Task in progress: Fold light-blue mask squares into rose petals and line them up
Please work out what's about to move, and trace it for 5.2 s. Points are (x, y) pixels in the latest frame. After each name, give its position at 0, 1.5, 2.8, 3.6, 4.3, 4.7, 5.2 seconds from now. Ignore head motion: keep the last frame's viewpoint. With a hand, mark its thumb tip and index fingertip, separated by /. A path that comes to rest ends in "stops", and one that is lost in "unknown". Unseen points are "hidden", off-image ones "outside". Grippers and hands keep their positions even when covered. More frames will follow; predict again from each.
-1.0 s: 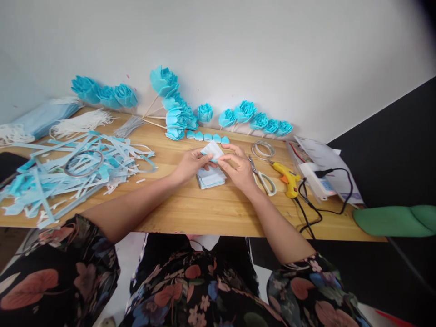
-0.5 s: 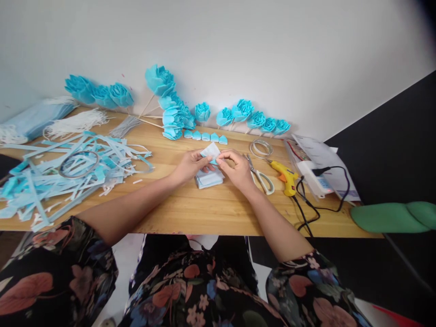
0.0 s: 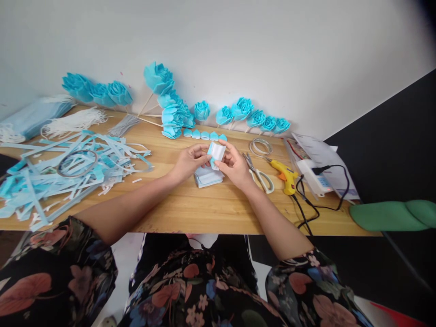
light-blue mask square: (217, 153) (215, 164) (215, 162) (215, 163) (215, 164) (219, 159) (217, 157)
left hand: (215, 158)/(213, 150) (216, 157)/(210, 168) stops
right hand: (214, 162)/(217, 141) (224, 162)/(218, 160) (221, 157)/(221, 163) (219, 159)/(220, 166) (218, 162)/(220, 166) (219, 160)/(221, 165) (223, 155)/(222, 155)

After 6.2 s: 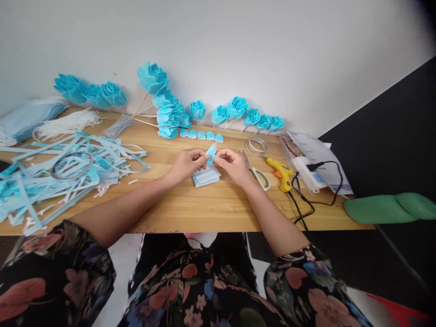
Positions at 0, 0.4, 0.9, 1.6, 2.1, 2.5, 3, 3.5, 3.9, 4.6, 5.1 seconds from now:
light-blue mask square: (211, 153) (212, 153) (212, 158) (213, 161) (213, 163) (212, 160) (211, 159) (211, 158) (211, 159) (210, 158) (209, 155)
right hand: (213, 159)/(215, 160) (214, 159)/(211, 148) (212, 160)/(212, 160) (217, 159)/(210, 158) (217, 159)/(209, 158) (221, 151)/(212, 157) (214, 159)/(217, 161) (219, 153)/(214, 151) (216, 156)/(213, 158) (218, 156)/(214, 147) (211, 164)/(208, 160)

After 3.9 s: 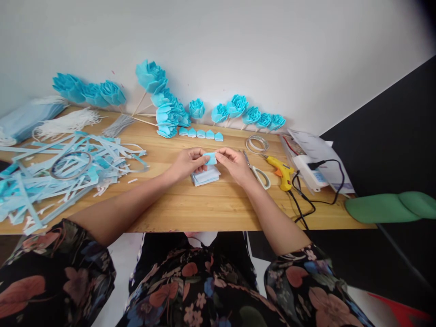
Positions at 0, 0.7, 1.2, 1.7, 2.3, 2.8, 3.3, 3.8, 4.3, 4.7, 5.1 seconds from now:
left hand: (212, 158)/(207, 162) (211, 152)/(204, 159) (211, 151)/(205, 159) (211, 152)/(206, 161) (213, 154)/(206, 162) (217, 160)/(208, 161) (212, 162)/(208, 161) (213, 158)/(208, 164) (215, 165)/(209, 174) (215, 160)/(209, 171) (215, 157)/(209, 169)
right hand: (216, 155)/(213, 156) (217, 155)/(213, 146) (211, 163)/(207, 159) (213, 158)/(212, 158) (214, 157)/(212, 146) (214, 156)/(212, 145) (212, 160)/(216, 162) (212, 158)/(215, 158) (212, 160)/(212, 158) (219, 157)/(210, 157) (220, 157)/(207, 155)

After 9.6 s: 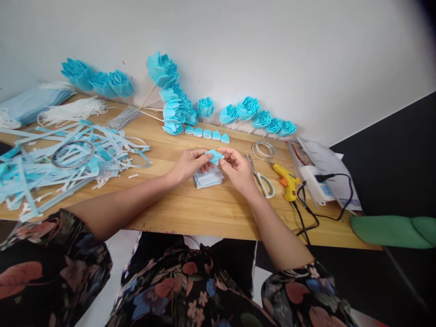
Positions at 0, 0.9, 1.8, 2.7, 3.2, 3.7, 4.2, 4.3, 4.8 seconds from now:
right hand: (220, 161)/(217, 151) (220, 163)/(216, 151) (230, 156)/(225, 145) (253, 160)/(250, 160) (252, 159)/(249, 160) (256, 157)/(252, 158) (257, 156)/(252, 158) (258, 156)/(252, 157) (239, 165)/(233, 162)

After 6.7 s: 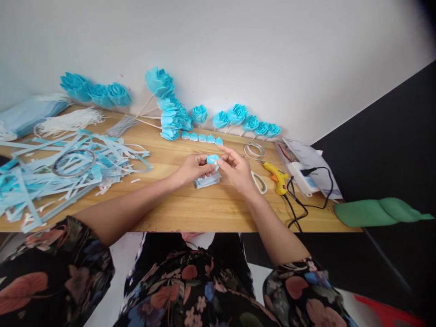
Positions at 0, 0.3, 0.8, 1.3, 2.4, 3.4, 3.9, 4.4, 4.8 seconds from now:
left hand: (218, 167)/(214, 169) (217, 168)/(214, 170) (217, 164)/(211, 166) (215, 162)/(210, 166) (212, 158)/(209, 162) (218, 163)/(213, 163) (214, 165)/(216, 151) (212, 165)/(215, 147) (216, 160)/(211, 163)
right hand: (217, 161)/(216, 147) (222, 160)/(220, 149) (221, 162)/(219, 154) (218, 164)/(218, 163) (219, 165)/(221, 168) (219, 163)/(219, 161) (223, 160)/(222, 154) (217, 165)/(218, 153) (219, 165)/(218, 152)

